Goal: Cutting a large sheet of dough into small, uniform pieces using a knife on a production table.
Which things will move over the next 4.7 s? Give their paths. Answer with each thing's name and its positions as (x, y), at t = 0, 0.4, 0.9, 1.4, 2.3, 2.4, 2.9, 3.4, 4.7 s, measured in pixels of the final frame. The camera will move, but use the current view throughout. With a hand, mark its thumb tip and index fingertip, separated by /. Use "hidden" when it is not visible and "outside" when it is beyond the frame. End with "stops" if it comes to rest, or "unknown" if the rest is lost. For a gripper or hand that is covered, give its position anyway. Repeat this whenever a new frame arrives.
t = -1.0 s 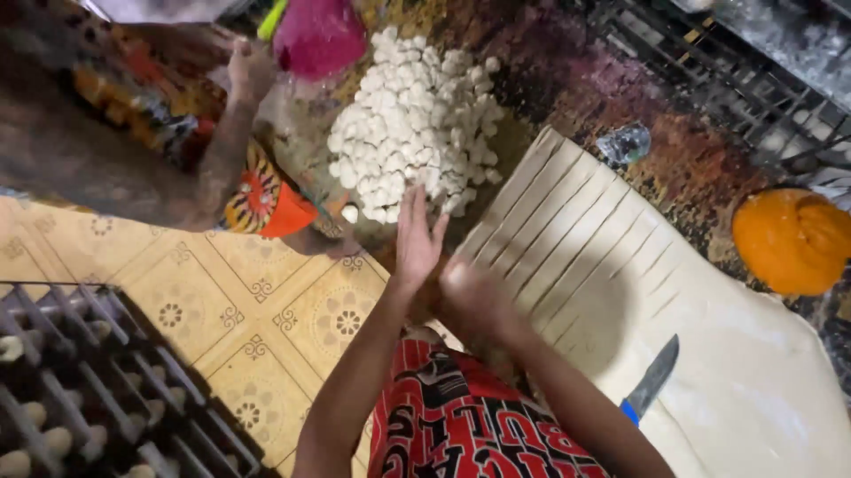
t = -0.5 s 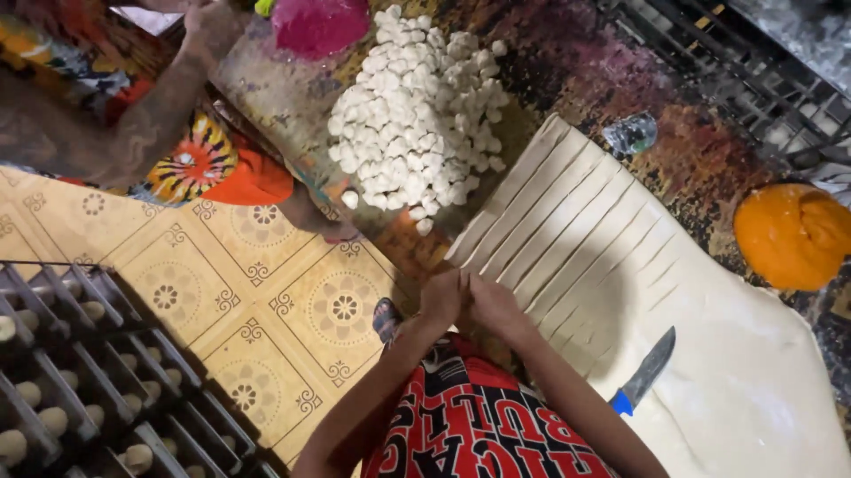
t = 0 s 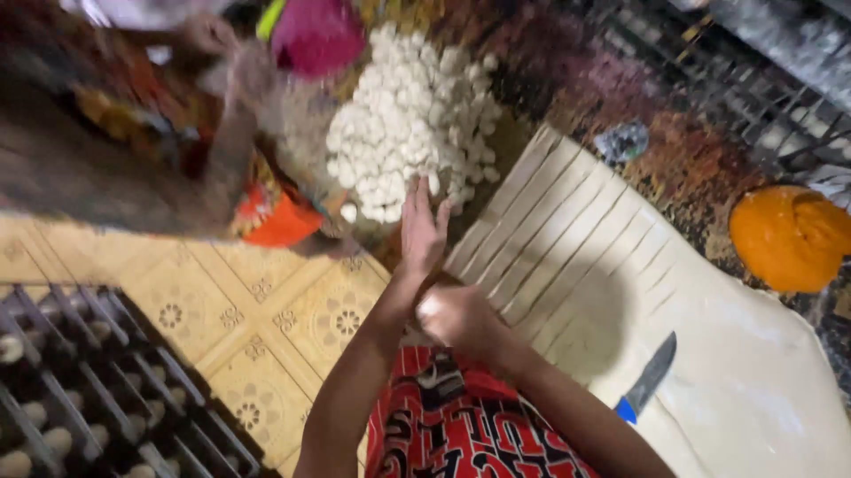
long dough strip: (503, 198) (503, 198) (503, 198) (498, 215) (435, 242) (436, 241) (488, 297) (520, 300) (541, 287)
left hand: (448, 196)/(429, 180) (451, 288)/(450, 281) (480, 201)/(481, 200) (548, 129)/(544, 119) (396, 243)/(390, 229) (400, 248)/(391, 233) (426, 292)/(422, 284) (433, 278)/(428, 302) (422, 267)/(418, 277)
right hand: (424, 308)/(440, 308) (531, 316)/(522, 339) (521, 262)/(521, 258) (461, 212)/(468, 214) (467, 218)/(478, 205) (454, 243)/(467, 226) (564, 325)/(558, 311) (422, 324)/(430, 294) (422, 333)/(433, 329)

